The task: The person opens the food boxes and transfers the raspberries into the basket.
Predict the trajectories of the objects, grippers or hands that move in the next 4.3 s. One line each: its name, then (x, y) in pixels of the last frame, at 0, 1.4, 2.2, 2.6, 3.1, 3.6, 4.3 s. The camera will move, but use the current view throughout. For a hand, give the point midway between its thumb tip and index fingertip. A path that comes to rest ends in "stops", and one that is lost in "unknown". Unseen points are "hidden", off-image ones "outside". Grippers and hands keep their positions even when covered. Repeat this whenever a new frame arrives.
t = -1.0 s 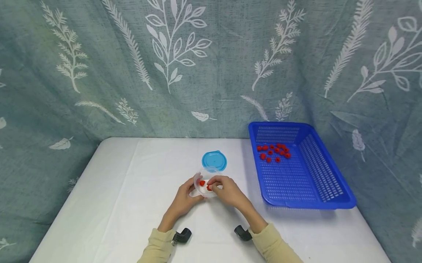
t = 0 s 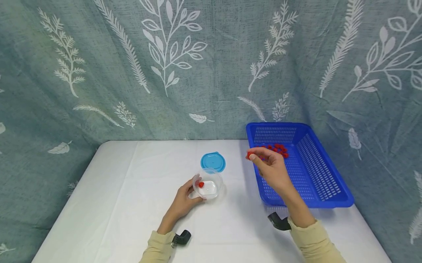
red raspberry: (249, 156) (275, 147) (271, 156) (268, 157) stops
right hand: (252, 153) (277, 146) (275, 155) (274, 152) (264, 139) (239, 147) (212, 172)

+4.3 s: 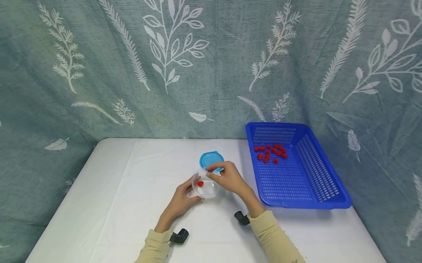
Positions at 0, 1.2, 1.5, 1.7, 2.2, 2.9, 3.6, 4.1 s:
red raspberry: (200, 183) (200, 183) (200, 183) (200, 182) (200, 178) (203, 175) (205, 170) (225, 151)
right hand: (212, 171) (208, 180) (205, 182) (204, 182) (205, 178) (209, 174) (211, 168) (231, 148)

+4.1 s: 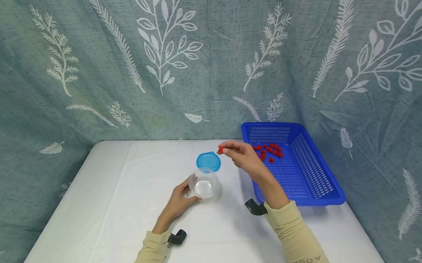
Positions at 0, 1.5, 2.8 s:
red raspberry: (220, 150) (269, 153) (268, 157)
right hand: (226, 148) (271, 151) (269, 154)

